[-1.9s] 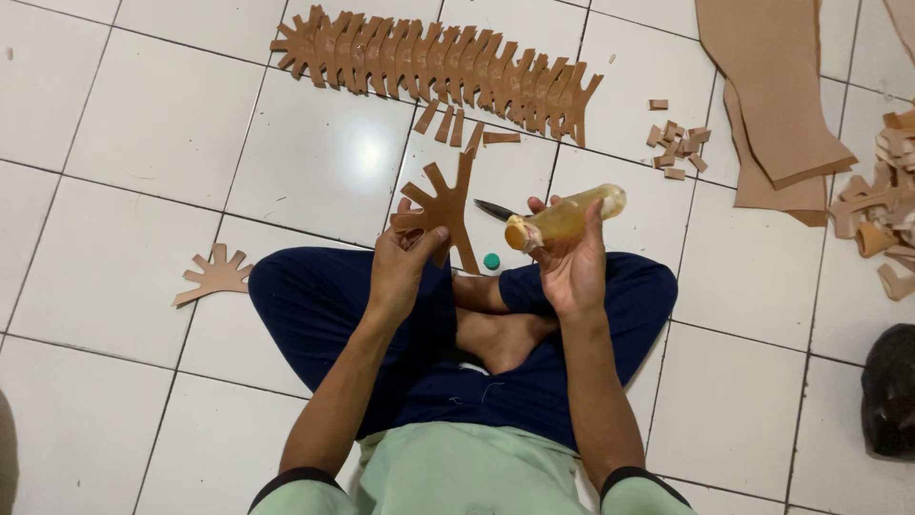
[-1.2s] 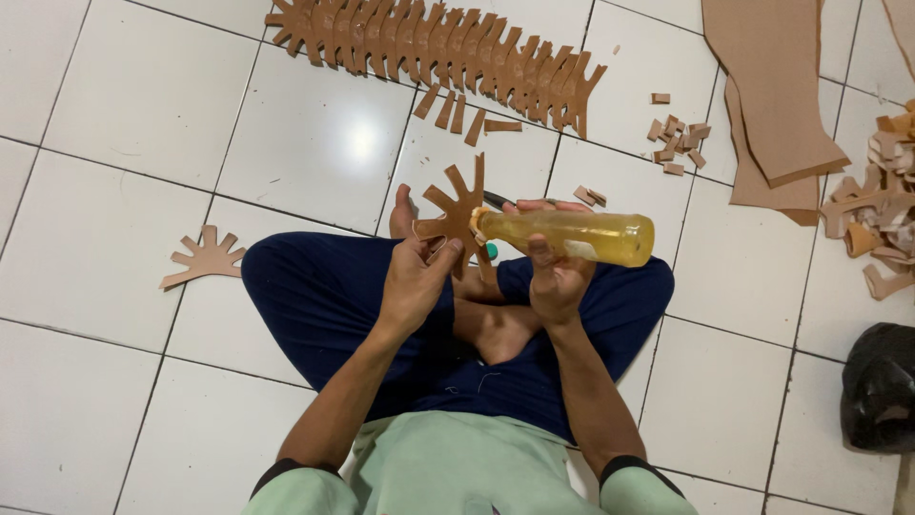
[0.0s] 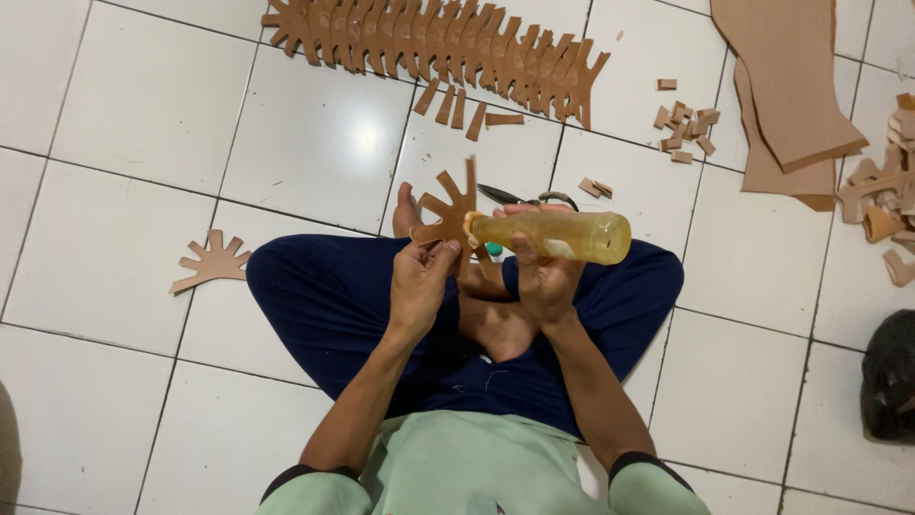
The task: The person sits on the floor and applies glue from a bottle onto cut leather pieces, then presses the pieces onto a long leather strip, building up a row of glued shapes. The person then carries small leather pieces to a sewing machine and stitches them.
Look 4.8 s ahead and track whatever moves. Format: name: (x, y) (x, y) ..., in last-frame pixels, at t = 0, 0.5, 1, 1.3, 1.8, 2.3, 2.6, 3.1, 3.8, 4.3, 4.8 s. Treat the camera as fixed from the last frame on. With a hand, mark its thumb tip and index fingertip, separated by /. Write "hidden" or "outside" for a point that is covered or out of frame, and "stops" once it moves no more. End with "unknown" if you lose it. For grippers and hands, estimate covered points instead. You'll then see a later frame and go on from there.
glue bottle: (552, 235) (538, 223) (593, 221) (604, 221) (607, 221) (599, 213) (598, 213) (596, 216) (622, 237) (592, 242) (584, 241)
fan-shaped leather piece: (453, 220) (447, 217) (319, 91) (269, 9) (276, 20) stops
fan-shaped leather piece: (216, 263) (216, 263) (216, 263) (216, 263) (216, 263) (216, 263) (217, 250) (206, 182) (487, 202) (495, 218) (489, 213)
left hand: (454, 244)/(463, 240) (445, 238)/(453, 233) (310, 108)/(300, 102) (247, 8)/outside (250, 21)/(231, 14) (166, 239)/(146, 231) (244, 243)/(202, 232) (182, 175)/(186, 170) (464, 218)/(455, 190) (480, 232)/(474, 203) (472, 227)/(466, 198)
right hand: (515, 232)/(540, 201) (502, 228)/(515, 204) (608, 210)/(588, 206) (630, 211)/(603, 203) (633, 211)/(602, 207) (621, 203)/(595, 192) (620, 201)/(593, 192) (627, 203)/(595, 193) (603, 237)/(616, 208) (555, 238)/(583, 211) (548, 236)/(574, 211)

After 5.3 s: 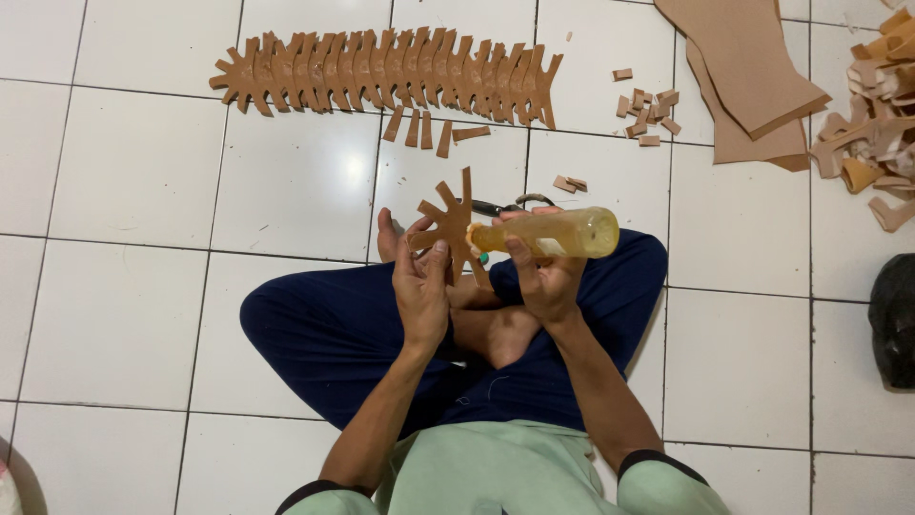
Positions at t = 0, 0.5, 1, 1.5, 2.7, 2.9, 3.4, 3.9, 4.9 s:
glue bottle: (546, 235) (529, 209) (561, 222) (569, 226) (670, 232) (667, 230) (659, 216) (661, 230) (684, 258)
green bottle cap: (483, 257) (483, 257) (483, 257) (483, 257) (483, 257) (483, 257) (483, 257) (476, 254) (597, 252)
fan-shaped leather piece: (453, 225) (408, 201) (202, 78) (200, 72) (232, 85) stops
small folded leather piece: (563, 185) (563, 185) (563, 185) (563, 185) (563, 185) (568, 188) (597, 165) stops
small folded leather piece: (578, 185) (578, 185) (578, 185) (578, 185) (578, 185) (580, 189) (595, 145) stops
left hand: (443, 240)/(427, 211) (396, 219)/(388, 201) (198, 91)/(191, 86) (195, 73)/(182, 72) (491, 193)/(490, 176) (560, 193)/(569, 167) (549, 161)/(539, 152) (481, 259)/(481, 240) (587, 269)/(595, 236)
right hand: (506, 235)/(521, 213) (508, 213)/(524, 189) (576, 210)/(552, 209) (585, 214)/(561, 213) (703, 235)/(674, 214) (699, 231)/(669, 211) (685, 214)/(656, 196) (687, 231)/(657, 204) (694, 260)/(677, 236)

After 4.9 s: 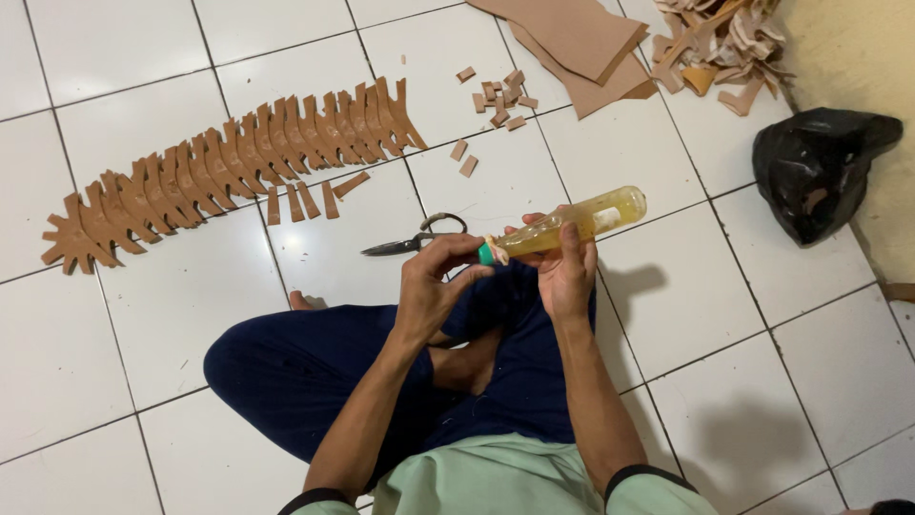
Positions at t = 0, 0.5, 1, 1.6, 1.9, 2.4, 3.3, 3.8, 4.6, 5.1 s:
glue bottle: (568, 225) (524, 209) (531, 210) (522, 210) (515, 210) (479, 204) (464, 233) (469, 216) (477, 202) (479, 196)
green bottle cap: (488, 255) (476, 283) (491, 294) (484, 280) (478, 280) (459, 260) (458, 239) (462, 216) (468, 191) (483, 186)
left hand: (488, 272)/(482, 239) (484, 307)/(491, 254) (491, 313)/(499, 268) (486, 293)/(490, 257) (479, 289)/(485, 258) (465, 266)/(463, 237) (458, 242)/(461, 227) (462, 218)/(464, 204) (390, 261)/(392, 255) (399, 259)/(397, 254)
right hand: (574, 225)/(555, 206) (542, 198)/(507, 200) (551, 201)/(510, 204) (540, 197)/(501, 204) (530, 199)/(494, 206) (520, 196)/(496, 190) (468, 245)/(473, 207) (470, 236)/(479, 196) (458, 205)/(479, 173) (460, 204)/(481, 184)

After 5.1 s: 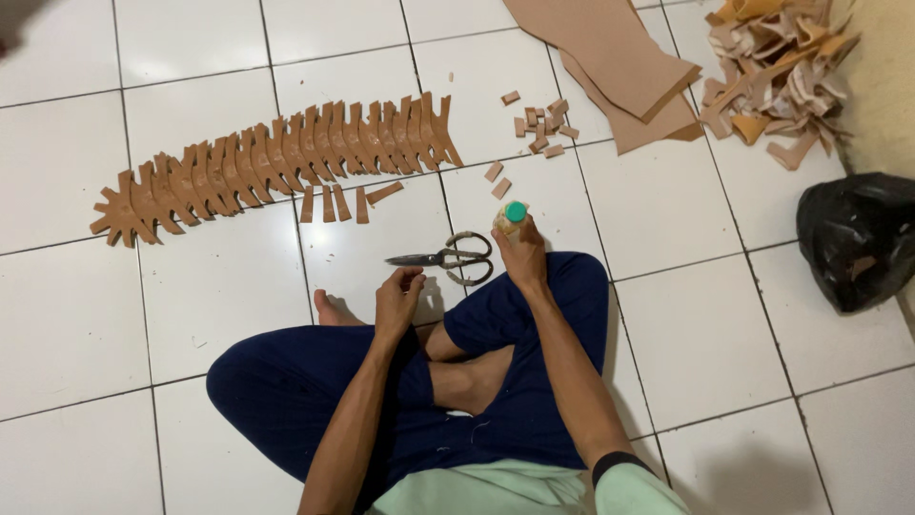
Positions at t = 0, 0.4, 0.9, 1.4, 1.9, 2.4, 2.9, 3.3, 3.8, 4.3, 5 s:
glue bottle: (510, 220) (508, 222) (504, 217) (504, 215) (505, 214) (517, 217) (664, 205) (722, 234) stops
green bottle cap: (516, 212) (514, 212) (515, 205) (515, 201) (512, 199) (547, 200) (719, 197) (763, 221) stops
metal scissors: (437, 259) (437, 259) (437, 259) (437, 259) (437, 259) (443, 260) (450, 269) (450, 269) (451, 266) (444, 255) (419, 254)
left hand: (423, 272)/(422, 266) (425, 271)/(423, 264) (388, 217)/(378, 198) (401, 200)/(388, 167) (396, 265)/(383, 246) (399, 271)/(402, 239) (405, 278)/(410, 266) (406, 282)/(408, 269) (412, 279)/(404, 275) (405, 258)/(399, 252) (382, 241)/(388, 237)
right hand: (491, 226)/(514, 208) (489, 228)/(506, 215) (484, 222)/(504, 208) (483, 222)/(505, 203) (483, 222)/(505, 205) (491, 227)/(509, 209) (623, 208)/(646, 197) (690, 236)/(719, 233) (618, 269)/(660, 262) (497, 246)/(509, 226) (438, 265)/(439, 240)

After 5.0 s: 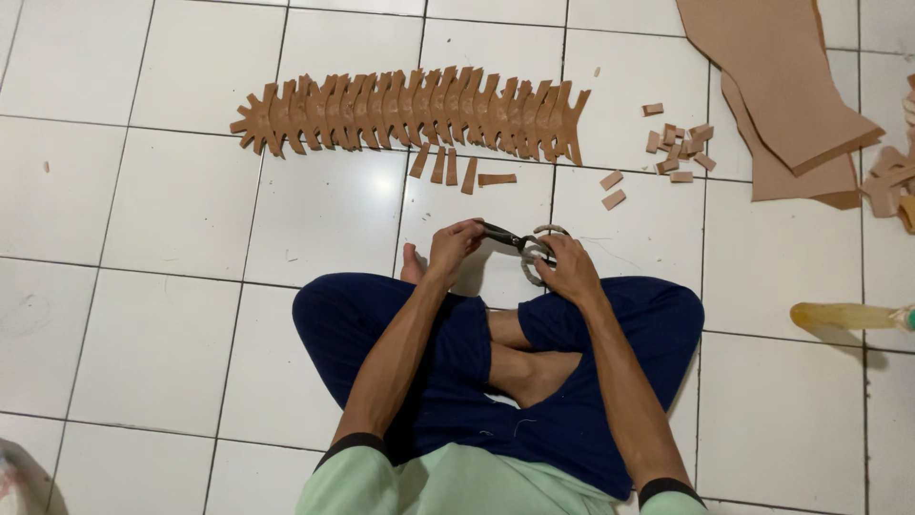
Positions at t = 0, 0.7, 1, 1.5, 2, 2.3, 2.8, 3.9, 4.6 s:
metal scissors: (520, 242) (532, 254) stops
short leather strip: (496, 179) (496, 179) (496, 179) (504, 181) (529, 258) (537, 270) (548, 292) (548, 293) (558, 283)
left hand: (486, 218)/(490, 216) (484, 225)/(479, 214) (488, 227)/(484, 218) (518, 176)/(509, 172) (523, 252)/(530, 237) (533, 287)/(531, 259) (540, 306)/(542, 275) (542, 305)/(541, 288) (552, 300)/(551, 280)
right hand: (530, 258)/(538, 234) (542, 258)/(558, 243) (542, 250)/(554, 237) (539, 245)/(548, 233) (537, 253)/(542, 244) (547, 274)/(553, 252) (547, 300)/(554, 284) (559, 296)/(558, 285) (568, 275)/(565, 269)

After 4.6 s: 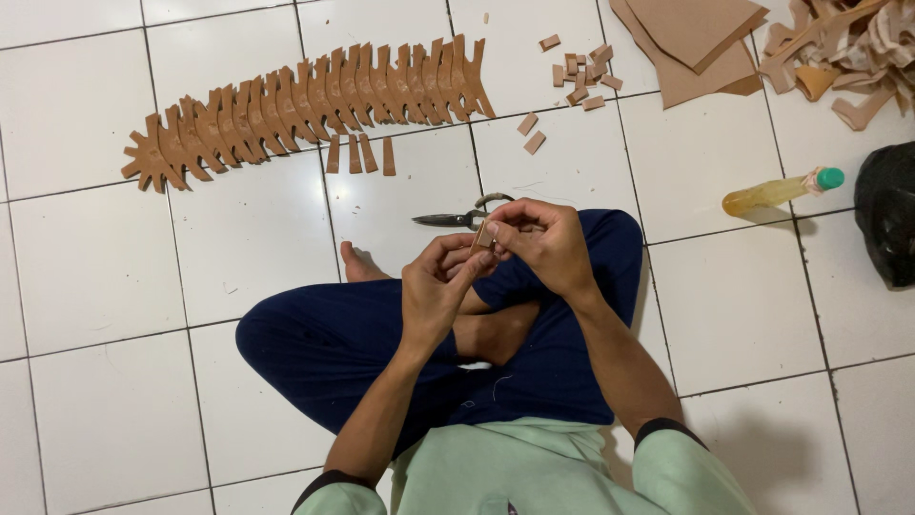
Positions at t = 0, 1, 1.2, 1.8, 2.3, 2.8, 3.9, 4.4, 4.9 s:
short leather strip: (485, 237) (522, 152) stops
short leather strip: (389, 156) (388, 154) (403, 164) (474, 205) (478, 224) (488, 240) (487, 240) (501, 234) (500, 233)
left hand: (484, 256)/(480, 236) (399, 163)/(385, 163) (400, 170)/(393, 166) (467, 231)/(464, 218) (473, 241)/(457, 216) (482, 255)/(480, 236) (488, 254)/(483, 235) (496, 253)/(491, 235) (495, 246)/(496, 235)
right hand: (492, 226)/(490, 221) (533, 154)/(535, 150) (521, 166)/(527, 159) (472, 215)/(473, 199) (484, 231)/(482, 205) (486, 246)/(489, 231) (493, 244)/(496, 232) (504, 223)/(501, 219) (502, 223)/(501, 217)

